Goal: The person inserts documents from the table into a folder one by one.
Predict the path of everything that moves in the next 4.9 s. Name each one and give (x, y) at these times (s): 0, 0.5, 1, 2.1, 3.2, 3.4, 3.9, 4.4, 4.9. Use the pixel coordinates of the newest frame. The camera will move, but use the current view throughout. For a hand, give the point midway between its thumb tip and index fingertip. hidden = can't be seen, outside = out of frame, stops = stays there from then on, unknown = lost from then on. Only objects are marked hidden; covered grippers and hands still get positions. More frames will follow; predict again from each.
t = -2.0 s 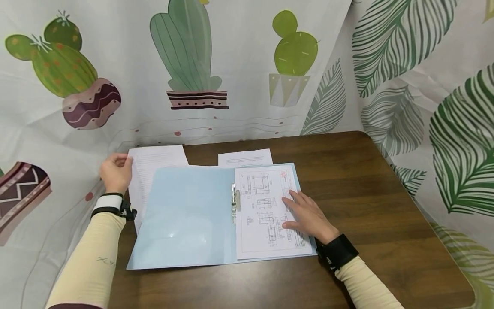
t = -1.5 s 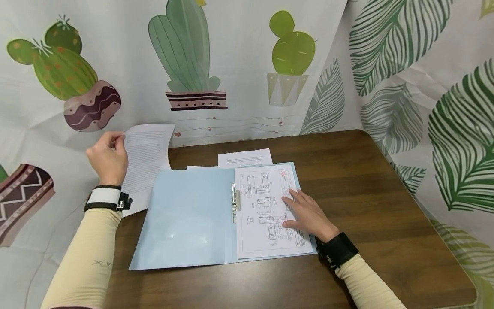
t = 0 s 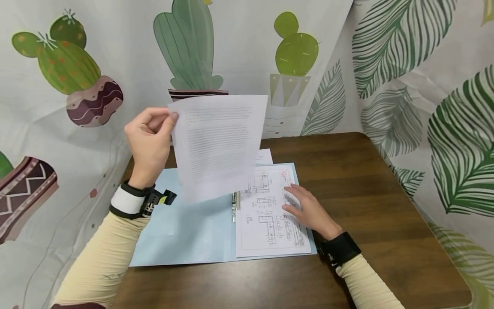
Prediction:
white printed text sheet: (218, 146) (241, 168) (248, 176) (282, 185) (282, 200) (282, 201) (274, 204) (269, 206) (269, 207)
left hand: (172, 113) (195, 130) (203, 138) (221, 183) (225, 213) stops
right hand: (280, 198) (280, 184) (279, 193) (307, 195) (307, 204) (305, 205) (298, 205) (294, 205) (293, 207)

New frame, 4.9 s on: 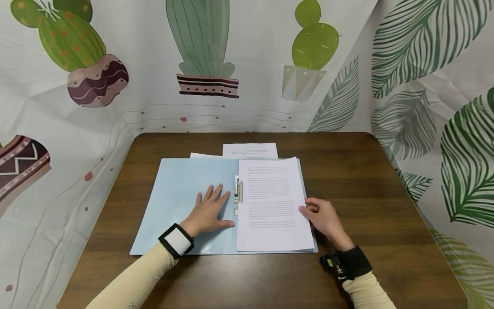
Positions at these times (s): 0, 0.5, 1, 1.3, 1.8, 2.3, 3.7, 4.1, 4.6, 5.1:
right hand: (298, 204) (300, 205) (301, 204) (303, 203) (292, 204) (285, 211) stops

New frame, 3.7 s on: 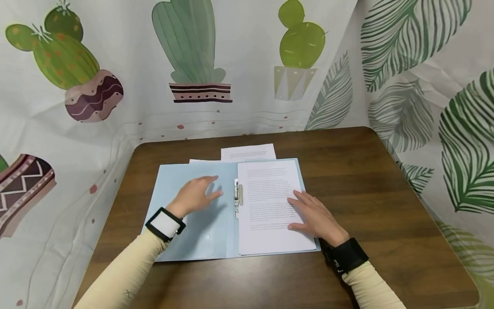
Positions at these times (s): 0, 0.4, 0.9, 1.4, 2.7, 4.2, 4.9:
white text sheet with torn corner: (203, 161) (203, 161) (203, 161) (208, 162) (209, 164) (210, 154) (189, 142)
left hand: (217, 184) (205, 164) (196, 155) (190, 158) (194, 162) (183, 144) (155, 109)

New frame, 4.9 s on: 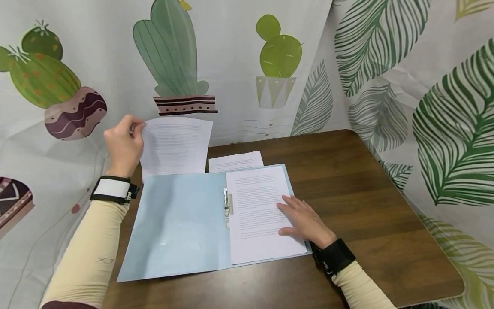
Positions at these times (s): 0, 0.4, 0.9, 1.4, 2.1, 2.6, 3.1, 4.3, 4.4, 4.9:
white text sheet with torn corner: (175, 153) (169, 128) (191, 135) (219, 169) (239, 190) (243, 196) (247, 195) (268, 193) (269, 194) (268, 199)
left hand: (138, 122) (116, 106) (131, 111) (166, 131) (192, 149) (197, 154) (196, 149) (209, 207) (209, 208) unknown
right hand: (275, 218) (275, 218) (276, 208) (279, 184) (271, 196) (271, 201) (275, 198) (292, 201) stops

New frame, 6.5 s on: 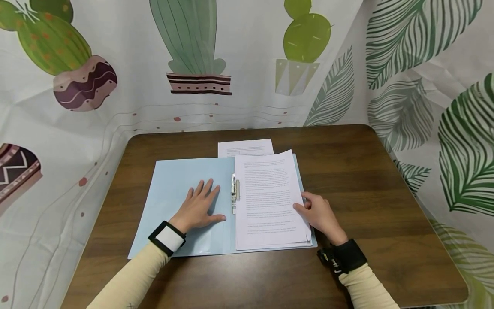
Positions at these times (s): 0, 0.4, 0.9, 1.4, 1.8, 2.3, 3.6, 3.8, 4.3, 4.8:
right hand: (293, 200) (293, 198) (293, 200) (293, 195) (284, 204) (283, 209) stops

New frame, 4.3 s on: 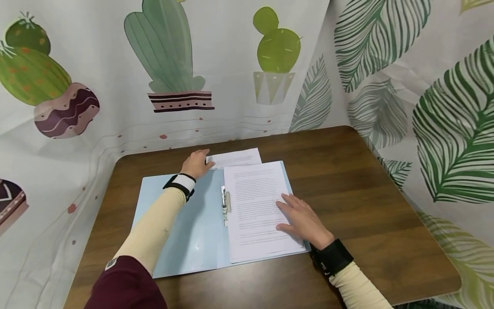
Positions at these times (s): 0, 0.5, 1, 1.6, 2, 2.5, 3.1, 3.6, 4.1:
white text sheet with red marks: (234, 158) (234, 158) (236, 158) (233, 159) (233, 159) (234, 156) (231, 151) (226, 137) (225, 123)
left hand: (208, 157) (212, 160) (213, 158) (205, 151) (206, 154) (206, 151) (203, 133) (191, 111) (180, 100)

